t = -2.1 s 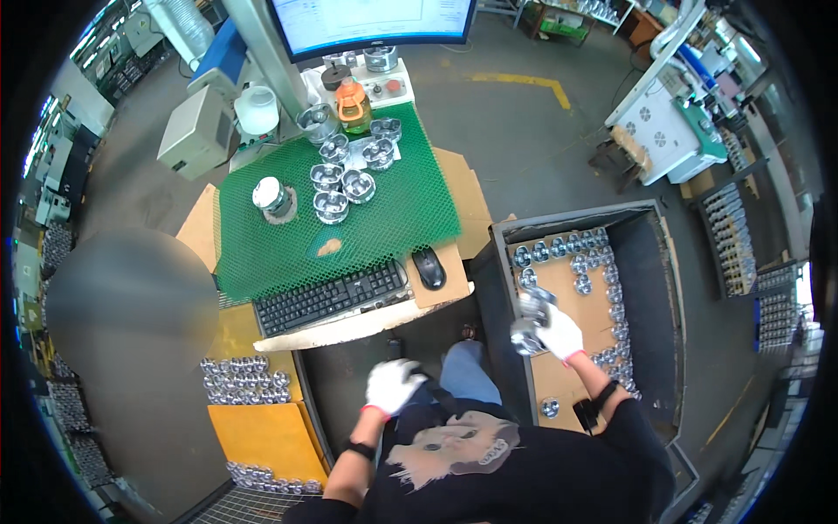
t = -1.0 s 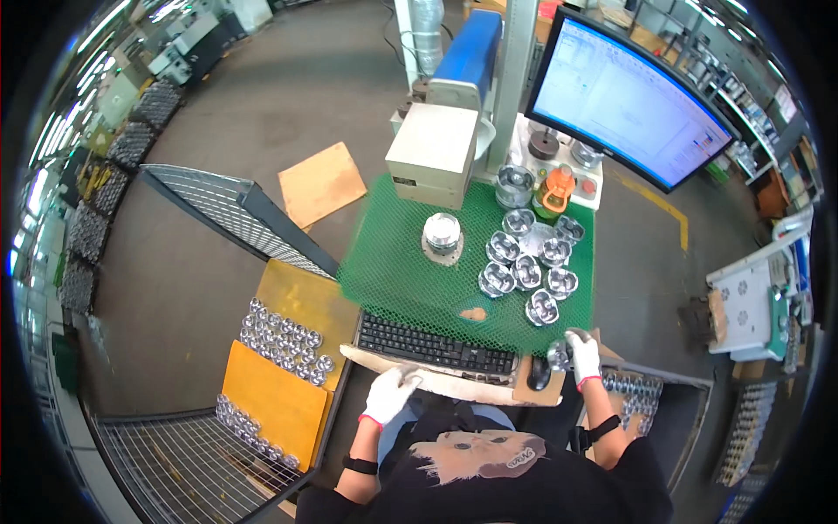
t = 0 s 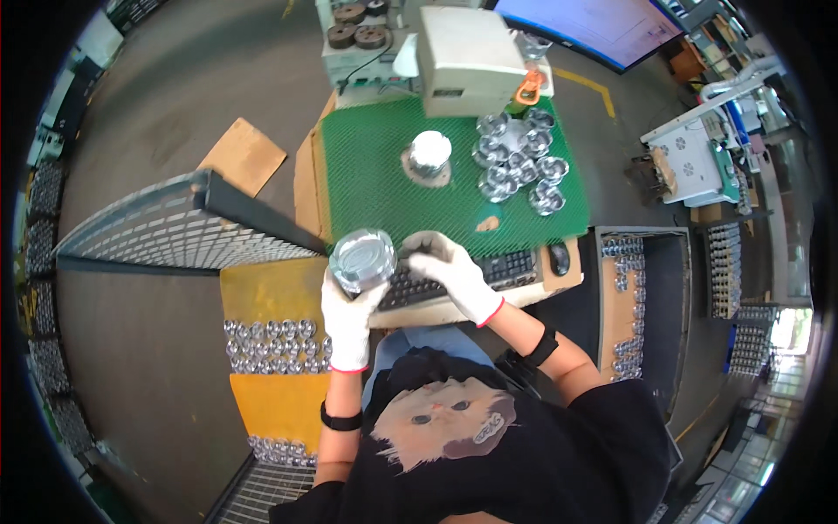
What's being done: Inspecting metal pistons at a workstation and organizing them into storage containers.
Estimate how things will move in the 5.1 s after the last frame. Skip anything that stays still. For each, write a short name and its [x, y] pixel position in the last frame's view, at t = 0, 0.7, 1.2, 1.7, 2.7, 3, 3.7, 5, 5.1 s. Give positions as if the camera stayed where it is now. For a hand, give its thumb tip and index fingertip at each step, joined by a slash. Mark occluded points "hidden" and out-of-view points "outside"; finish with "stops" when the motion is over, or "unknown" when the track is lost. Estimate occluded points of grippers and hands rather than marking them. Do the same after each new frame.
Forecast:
silver metal piston: [429, 153] [391, 221] [364, 273] [371, 292] [340, 290] [346, 287] [347, 300] hidden hidden
silver metal piston: [363, 261] [470, 270] [418, 172] [424, 168] [428, 156] stops
left hand: [385, 283]/[352, 256] [413, 191]/[400, 173] [387, 294]/[348, 265] [389, 311]/[356, 286] [364, 303]/[309, 256] [368, 303]/[319, 251] [355, 301]/[343, 278] [412, 265]/[406, 252] [415, 266]/[410, 249]
right hand: [413, 262]/[407, 244] [478, 248]/[458, 253] [420, 171]/[413, 165] [419, 169]/[418, 163] [449, 277]/[454, 249] [450, 283]/[459, 263] [365, 311]/[354, 293] [529, 204]/[530, 204] [529, 207]/[532, 205]

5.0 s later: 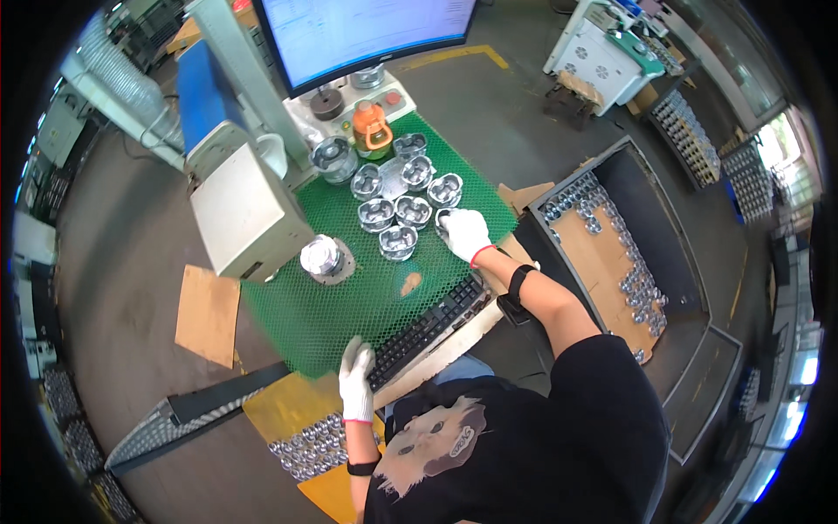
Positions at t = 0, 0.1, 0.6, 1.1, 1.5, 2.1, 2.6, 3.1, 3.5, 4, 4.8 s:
silver metal piston: [322, 257] [322, 257] [322, 257] [322, 257] [322, 257] [300, 287] [337, 424] [327, 395] [342, 398] [352, 394] [302, 323]
silver metal piston: [448, 223] [452, 229] [315, 391] [298, 413] [414, 347] [362, 299] [321, 257] [310, 266] [319, 261] stops
left hand: [363, 353]/[356, 340] [365, 355]/[356, 338] [338, 418]/[324, 395] [327, 416]/[291, 408] [330, 325]/[293, 312] [329, 291]/[293, 279] [357, 421]/[332, 417] [356, 397]/[327, 382] [369, 392]/[340, 382] [372, 388]/[350, 374] [310, 398]/[326, 382]
right hand: [445, 231]/[447, 229] [446, 233]/[448, 229] [316, 359]/[308, 374] [323, 415]/[305, 376] [420, 322]/[408, 337] [355, 280]/[354, 257] [329, 235]/[324, 239] [314, 275]/[304, 255] [320, 262]/[313, 242] [393, 333]/[382, 310] [316, 311]/[313, 300]

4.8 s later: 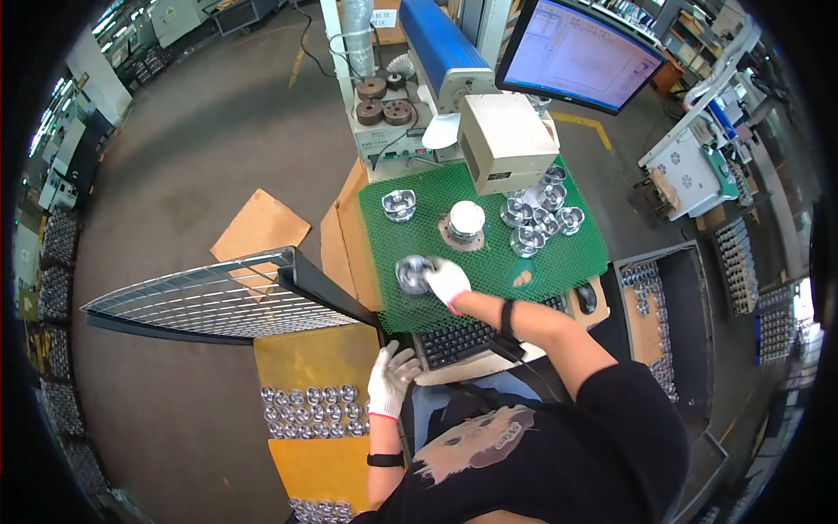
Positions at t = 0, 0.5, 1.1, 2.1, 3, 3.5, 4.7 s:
silver metal piston: [414, 274] [398, 240] stops
silver metal piston: [465, 221] [465, 221] [465, 221] [465, 221] [452, 246] [396, 377] [429, 350]
silver metal piston: [526, 240] [526, 240] [537, 268] [427, 330] [450, 252] [458, 225] [465, 224]
left hand: [379, 349]/[393, 344] [394, 370]/[402, 369] [405, 340]/[408, 336] [445, 349]/[410, 327] [465, 272]/[439, 244] [414, 391]/[379, 373] [444, 364]/[411, 330]
right hand: [425, 271]/[423, 262] [436, 307]/[437, 299] [529, 276]/[530, 275] [432, 363]/[412, 302] [484, 249]/[483, 233] [456, 228]/[456, 212] [469, 352]/[464, 324]

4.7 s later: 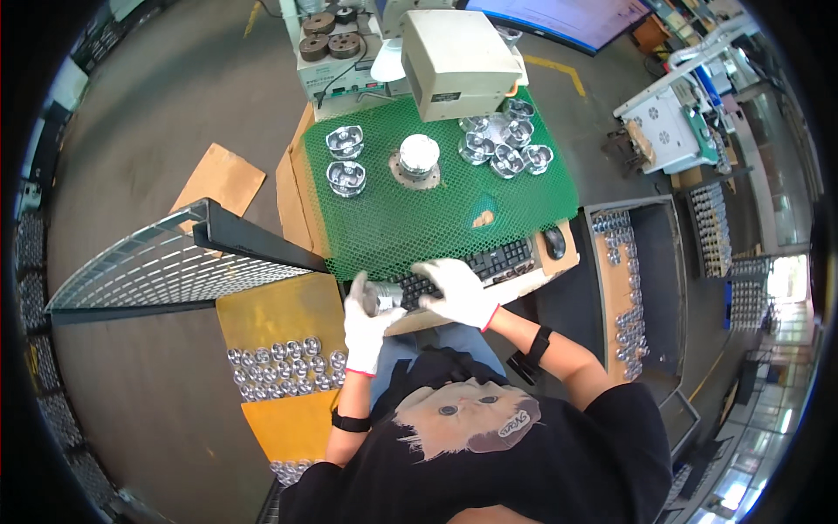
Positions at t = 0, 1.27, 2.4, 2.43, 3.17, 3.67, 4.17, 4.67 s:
silver metal piston: [381, 297] [354, 212] stops
silver metal piston: [418, 157] [418, 157] [418, 157] [418, 157] [401, 184] [389, 206] [357, 321] [367, 315]
silver metal piston: [507, 160] [506, 163] [350, 281] [355, 280] [502, 258] [455, 207] [410, 161] [406, 154]
left hand: [401, 311]/[364, 275] [389, 266]/[390, 265] [380, 293]/[327, 268] [382, 296]/[332, 272] [421, 192]/[399, 161] [405, 232]/[369, 193] [373, 331]/[341, 313] [387, 330]/[345, 303]
right hand: [427, 298]/[421, 267] [496, 172]/[500, 164] [392, 274]/[381, 251] [392, 286]/[379, 247] [515, 237]/[492, 245] [426, 170]/[419, 160] [409, 176]/[406, 151] [398, 171]/[406, 152]

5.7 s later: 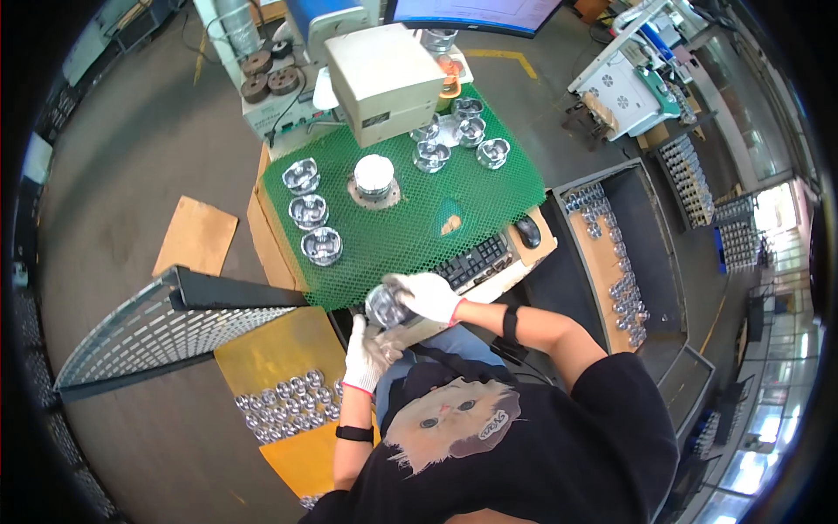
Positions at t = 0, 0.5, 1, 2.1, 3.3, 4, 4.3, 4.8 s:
silver metal piston: [386, 305] [364, 246] stops
silver metal piston: [375, 177] [375, 177] [375, 177] [375, 177] [340, 217] [345, 366] [341, 346] [351, 319]
silver metal piston: [431, 155] [431, 155] [464, 185] [382, 301] hidden [361, 184] [366, 174] [373, 176]
left hand: [353, 315]/[387, 316] [353, 330]/[362, 330] [355, 313]/[357, 309] [377, 322]/[360, 303] [364, 236]/[320, 213] [370, 381]/[328, 366] [363, 357]/[320, 343] [374, 331]/[318, 300]
right hand: [398, 297]/[386, 277] [395, 215]/[393, 198] [463, 200]/[456, 194] [374, 265]/[354, 276] [380, 199]/[379, 184] [364, 180]/[360, 171] [357, 186]/[367, 171] [412, 280]/[407, 254]

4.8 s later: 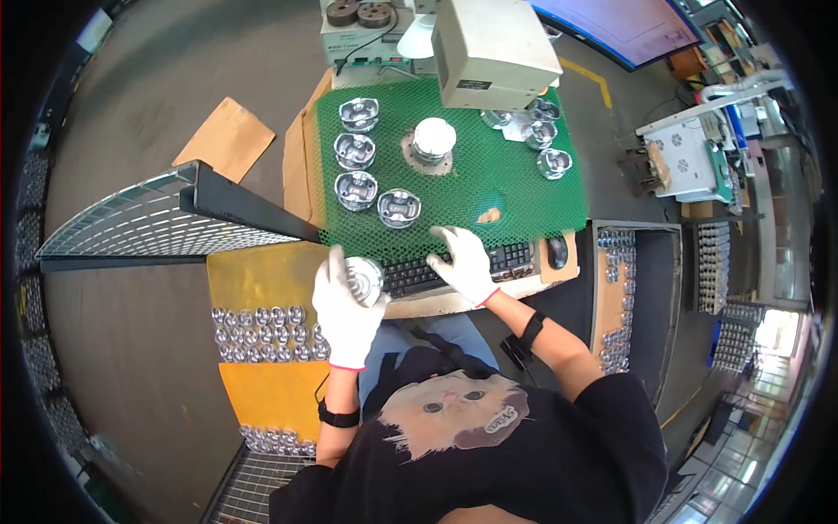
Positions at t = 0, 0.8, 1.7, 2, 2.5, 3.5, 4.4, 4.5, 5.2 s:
silver metal piston: [359, 114] [359, 114] [355, 120] [358, 125] [345, 395] [354, 430] [329, 400] [329, 402] [245, 412]
silver metal piston: [354, 149] [354, 149] [359, 159] [361, 162] [381, 393] [353, 420] [341, 416] [342, 417] [263, 416]
silver metal piston: [355, 189] [355, 189] [357, 227] [433, 243] [415, 330] [305, 438] stops
silver metal piston: [398, 207] [398, 207] [401, 223] [475, 241] [448, 292] [308, 419] [338, 437] stops
silver metal piston: [361, 280] [367, 246] [376, 265] [454, 279] [455, 346] [321, 438] stops
left hand: [378, 298]/[333, 249] [353, 251]/[377, 252] [362, 146]/[368, 139] [362, 144]/[364, 142] [376, 388]/[369, 390] [352, 419]/[350, 421] [390, 438]/[384, 441] [397, 445]/[392, 448] [417, 498]/[428, 481]
right hand: [432, 259]/[435, 232] [388, 247]/[395, 234] [382, 255]/[372, 238] [453, 280]/[446, 252] [458, 325]/[437, 312] [320, 426]/[311, 425] [342, 412]/[333, 409] [340, 413]/[334, 410] [255, 417]/[253, 414]

